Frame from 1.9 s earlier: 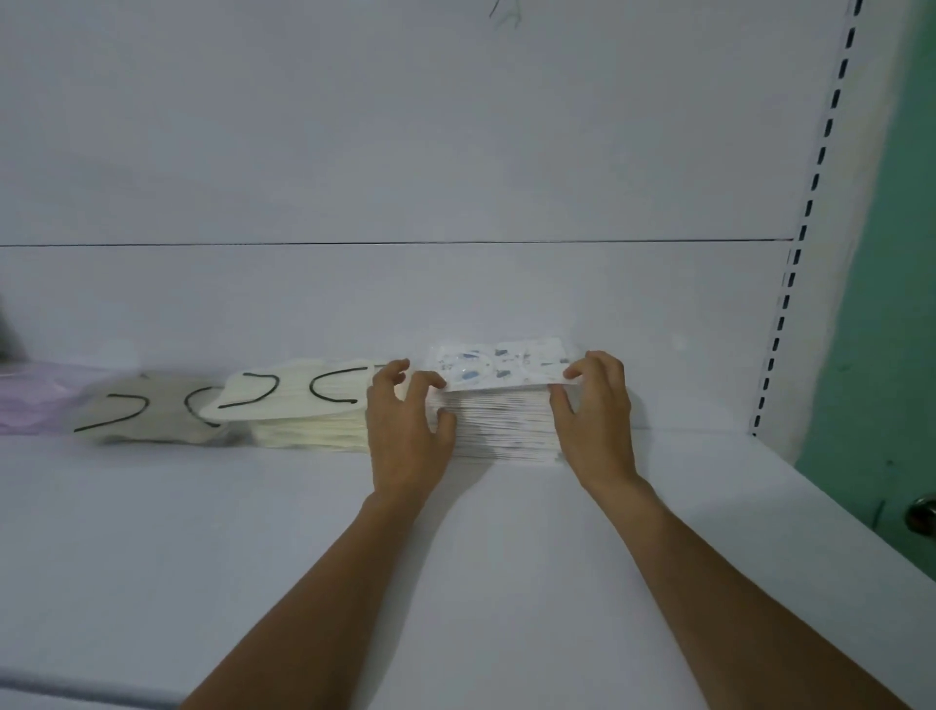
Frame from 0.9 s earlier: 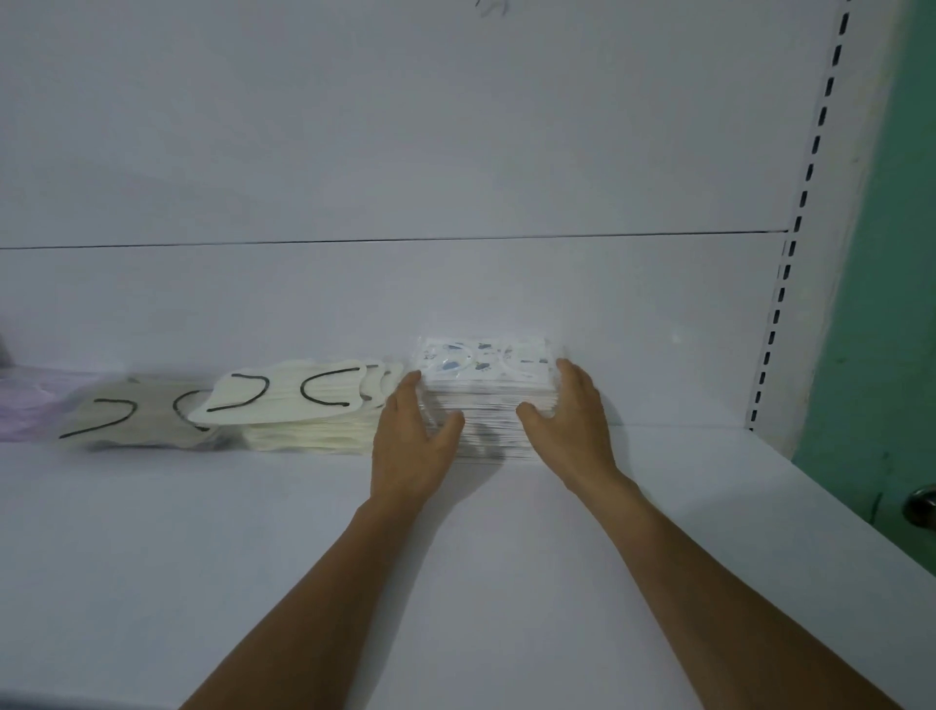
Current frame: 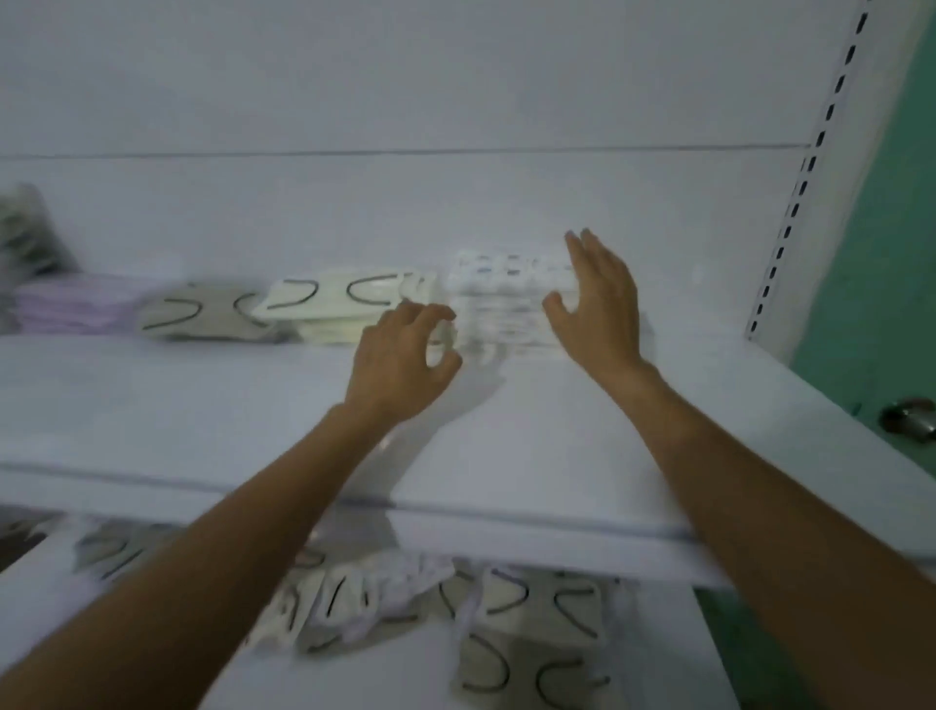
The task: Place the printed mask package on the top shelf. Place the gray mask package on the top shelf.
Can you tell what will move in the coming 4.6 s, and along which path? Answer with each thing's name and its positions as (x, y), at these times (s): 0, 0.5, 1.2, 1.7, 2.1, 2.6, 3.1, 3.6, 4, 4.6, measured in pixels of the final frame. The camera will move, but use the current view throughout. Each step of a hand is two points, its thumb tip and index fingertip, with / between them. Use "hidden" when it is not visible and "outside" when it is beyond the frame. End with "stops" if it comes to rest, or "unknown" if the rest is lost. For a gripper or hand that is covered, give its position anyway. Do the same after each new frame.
bunch of gray mask packages: hidden hidden (314, 546) (314, 546) (311, 542) (69, 614) (44, 623) (31, 631) (40, 631) (23, 622)
left hand: (454, 348)/(448, 319) (289, 540)/(306, 498) outside outside/(99, 686) (84, 683)/(102, 674) (15, 622)/(6, 635) outside outside outside outside
right hand: (549, 295)/(570, 239) (408, 433)/(423, 374) outside/(306, 649) (276, 612)/(301, 578) (258, 578)/(269, 561) (46, 631)/(47, 619) (95, 586)/(127, 538) (166, 547)/(150, 551) (167, 547)/(172, 539) (34, 637)/(26, 643)

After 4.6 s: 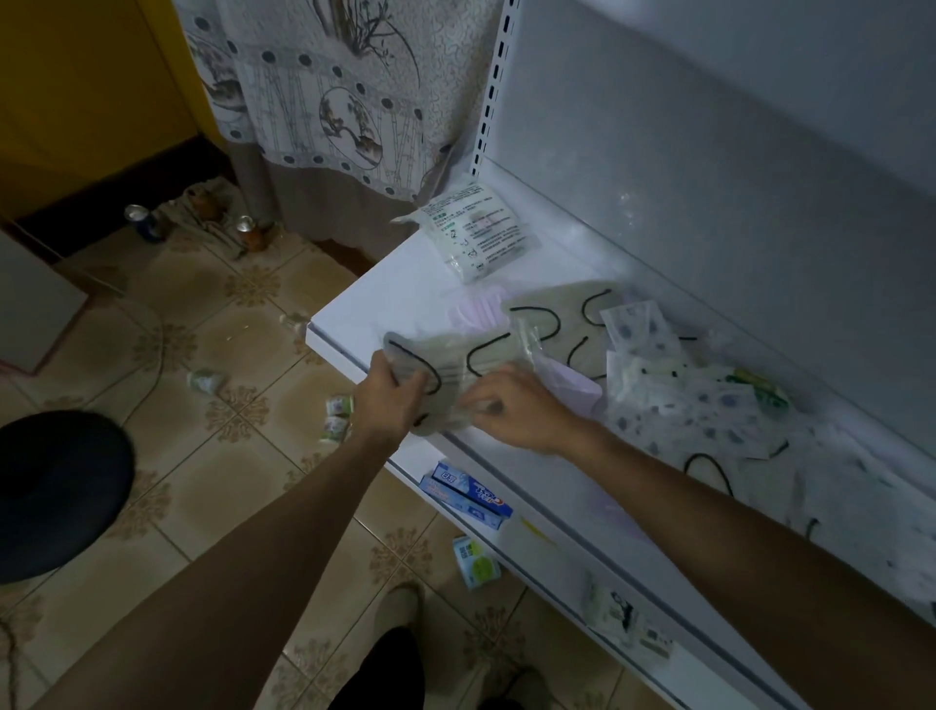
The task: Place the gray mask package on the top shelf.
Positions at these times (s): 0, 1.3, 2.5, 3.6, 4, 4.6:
bunch of gray mask packages: (450, 375) (416, 370) (396, 377) (426, 364) (422, 363) (403, 364)
left hand: (422, 362)/(411, 362) (354, 333)/(369, 339) (327, 357)/(335, 340) (378, 350)/(359, 338) (344, 363)/(339, 312) (355, 379)/(350, 339)
right hand: (472, 407)/(456, 404) (521, 277)/(518, 248) (484, 351)/(518, 311) (480, 331)/(485, 315) (554, 332)/(567, 305) (600, 267)/(612, 283)

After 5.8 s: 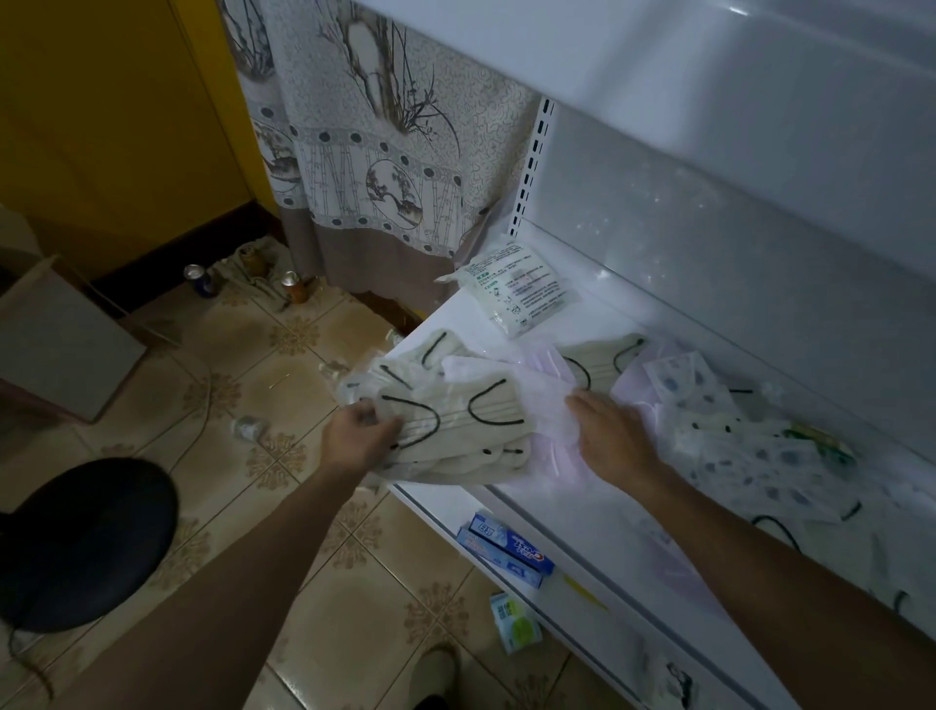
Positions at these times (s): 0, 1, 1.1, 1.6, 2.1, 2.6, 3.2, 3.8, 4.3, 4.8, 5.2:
bunch of gray mask packages: (450, 419) (232, 441) (191, 416) hidden outside outside outside outside outside outside outside
right hand: (586, 428)/(573, 400) (406, 642)/(385, 486) outside/(467, 412) unknown

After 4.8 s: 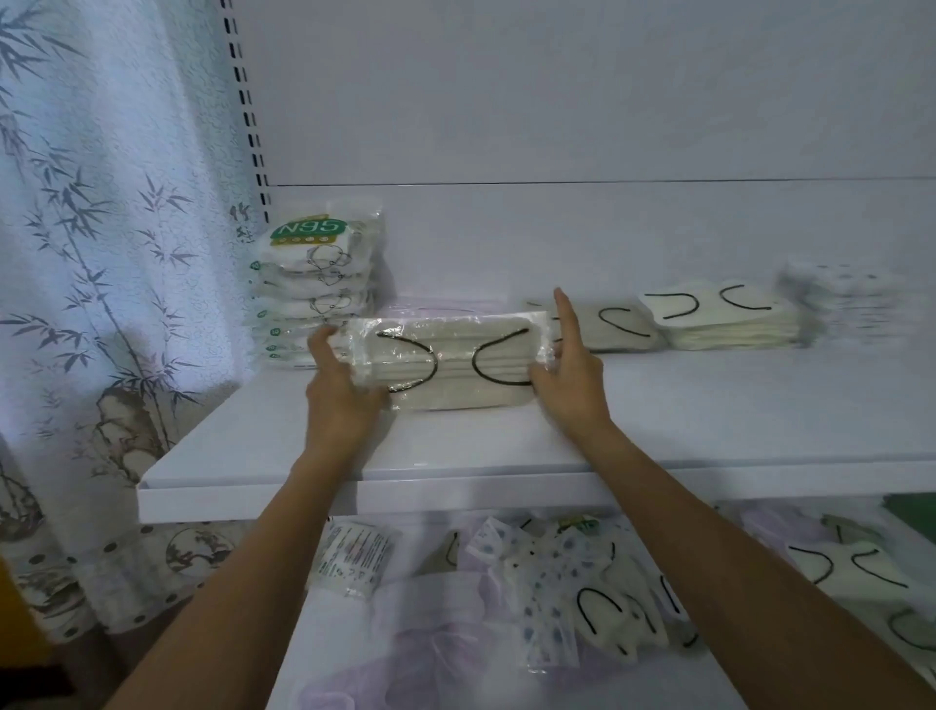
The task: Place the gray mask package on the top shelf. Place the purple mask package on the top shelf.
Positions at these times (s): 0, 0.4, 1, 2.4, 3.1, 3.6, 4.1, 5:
bunch of gray mask packages: (450, 360) (505, 327) (569, 316) (573, 307) (573, 307) hidden hidden hidden
bunch of purple mask packages: (417, 651) (417, 651) (417, 651) (417, 651) (417, 651) (386, 689) (376, 683) (346, 704)
left hand: (383, 390)/(346, 328) (459, 362)/(445, 332) (543, 328)/(524, 307) (493, 457)/(497, 437) outside outside/(346, 706) outside outside
right hand: (540, 362)/(556, 289) (584, 317)/(585, 306) (616, 316)/(629, 312) (572, 414)/(552, 368) (496, 694)/(499, 678) (454, 659)/(458, 602) (469, 611)/(465, 606) (461, 653)/(460, 624)

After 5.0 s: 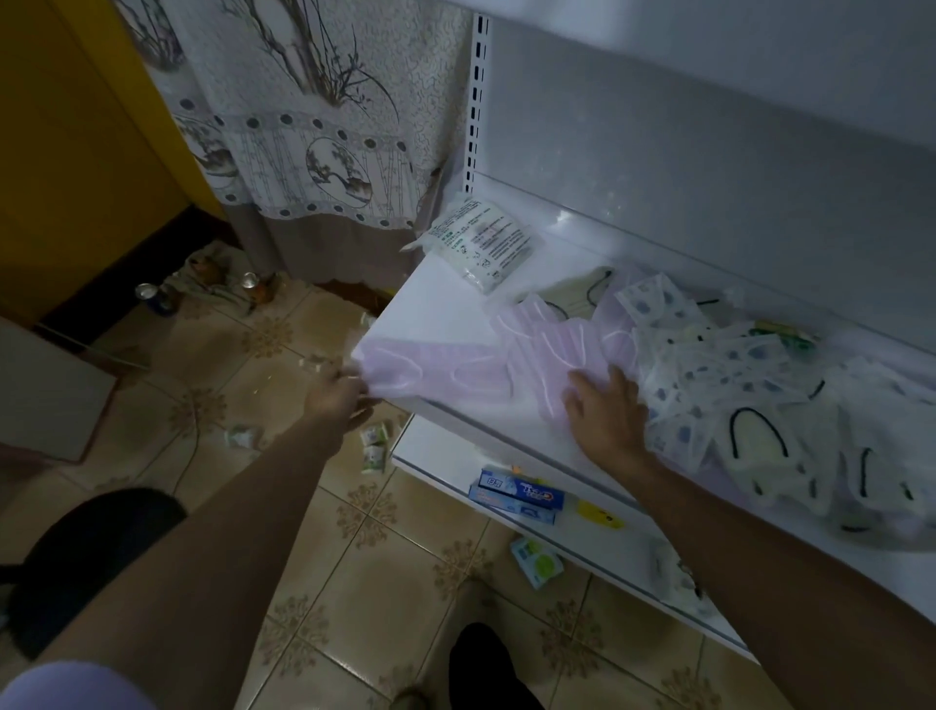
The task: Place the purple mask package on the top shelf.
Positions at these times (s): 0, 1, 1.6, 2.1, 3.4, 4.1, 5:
bunch of purple mask packages: (436, 372) (458, 376) (460, 386) (443, 373) (519, 335) (530, 377) hidden
left hand: (362, 383)/(364, 376) (382, 341)/(375, 356) (418, 366)/(396, 385) (372, 377)/(365, 381) (487, 355)/(448, 325) (442, 387)/(416, 339) unknown
right hand: (567, 392)/(577, 366) (530, 419)/(518, 350) (493, 411)/(481, 357) (567, 371)/(588, 336) (569, 373)/(578, 329) (610, 387)/(643, 329) unknown

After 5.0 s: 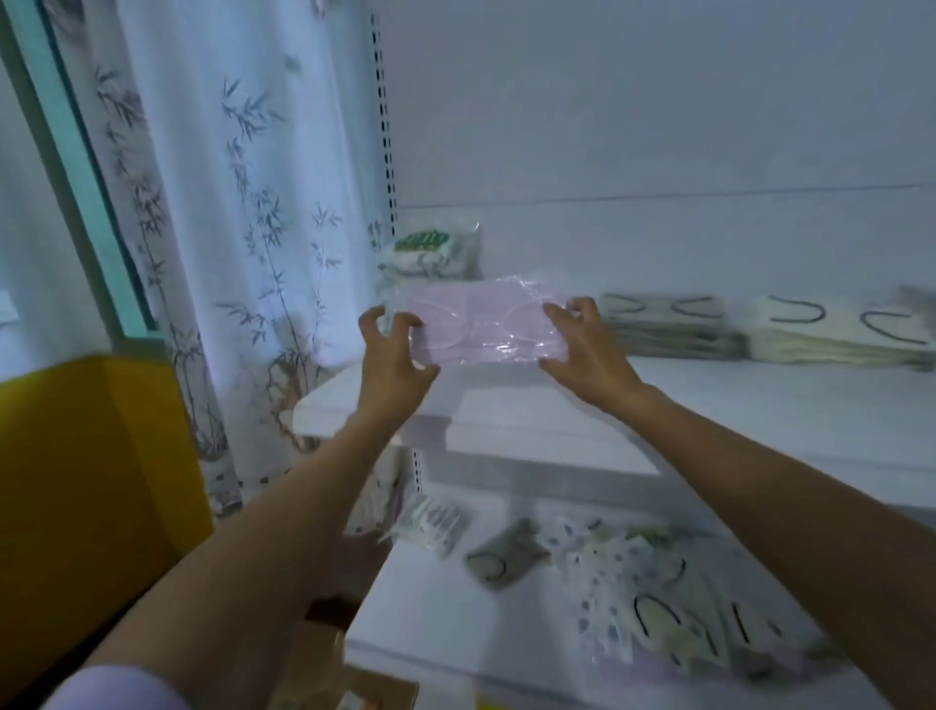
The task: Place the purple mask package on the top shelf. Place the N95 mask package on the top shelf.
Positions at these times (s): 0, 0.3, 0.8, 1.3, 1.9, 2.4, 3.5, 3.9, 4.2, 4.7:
bunch of purple mask packages: (483, 321) (538, 283) (524, 298) (517, 311) stops
N95 mask package: (429, 523) (429, 523) (429, 523) (429, 523) (429, 523) (429, 523) (448, 594) (535, 606) (543, 527) (491, 393)
left hand: (436, 368)/(420, 329) (477, 313)/(482, 297) (493, 319)/(493, 303) (461, 370)/(462, 358) (402, 601)/(403, 571) (383, 628)/(384, 604) (471, 677)/(419, 586) (518, 683)/(503, 609) (518, 621)/(499, 541) (434, 485)/(432, 434)
right hand: (539, 360)/(546, 306) (581, 312)/(590, 274) (545, 309)/(567, 298) (530, 351)/(536, 323) (458, 652)/(448, 584) (440, 607)/(445, 565) (509, 623)/(495, 616) (550, 669)/(564, 612) (556, 631)/(586, 537) (489, 466)/(519, 390)

